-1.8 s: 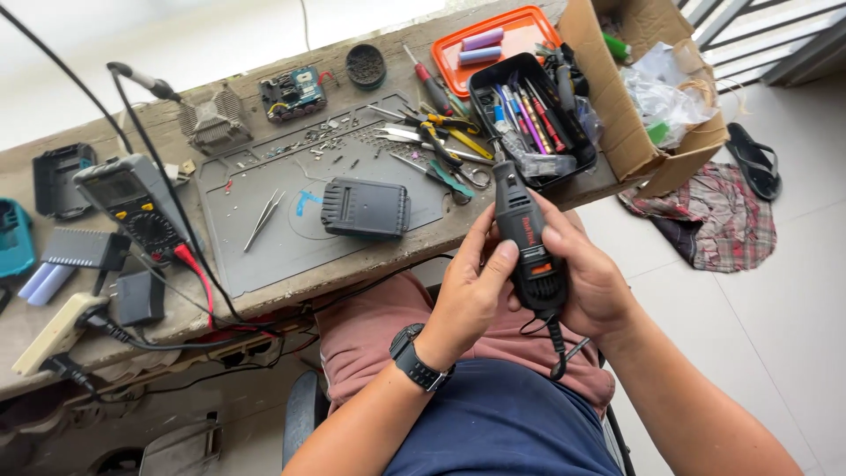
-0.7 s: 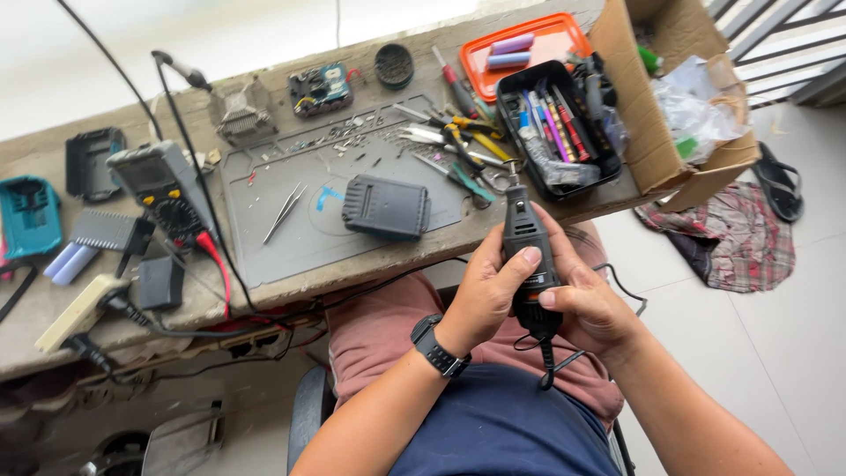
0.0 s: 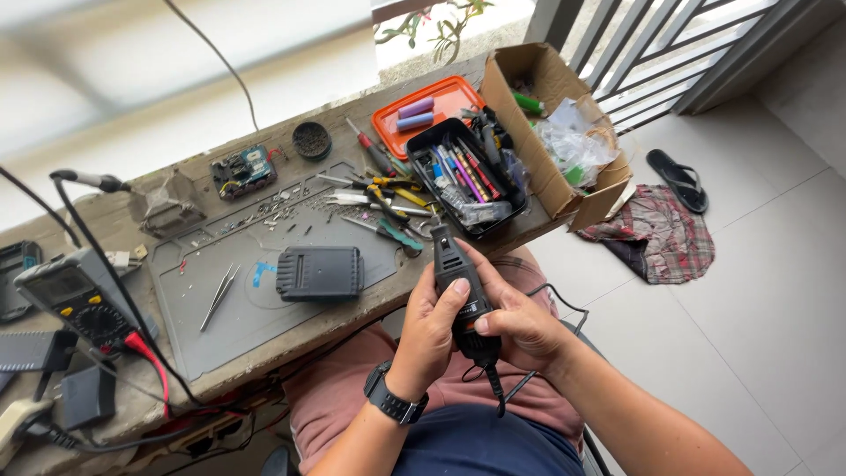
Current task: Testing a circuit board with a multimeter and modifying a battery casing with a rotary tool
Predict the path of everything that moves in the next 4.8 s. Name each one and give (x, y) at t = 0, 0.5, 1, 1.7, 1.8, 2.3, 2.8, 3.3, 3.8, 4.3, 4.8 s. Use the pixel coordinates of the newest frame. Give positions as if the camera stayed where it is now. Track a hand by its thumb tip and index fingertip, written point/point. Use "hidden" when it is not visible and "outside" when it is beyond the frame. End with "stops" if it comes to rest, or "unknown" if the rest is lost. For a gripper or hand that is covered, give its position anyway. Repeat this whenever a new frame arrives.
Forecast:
black corded rotary tool: (461, 294) (450, 293) (448, 291) (446, 292) (446, 294) (445, 299) (427, 282) (416, 293) (417, 302) stops
left hand: (455, 281)/(456, 260) (453, 280)/(447, 259) (451, 282)/(446, 264) (451, 284)/(441, 262) (450, 283)/(439, 261) (406, 299)/(426, 314) (375, 305)/(271, 253) (355, 300)/(278, 233) stops
right hand: (477, 327)/(458, 247) (467, 329)/(445, 250) (461, 329)/(440, 252) (468, 302)/(438, 250) (466, 303)/(438, 250) (424, 307)/(417, 275) (411, 292)/(394, 248) (393, 302)/(375, 264) stops

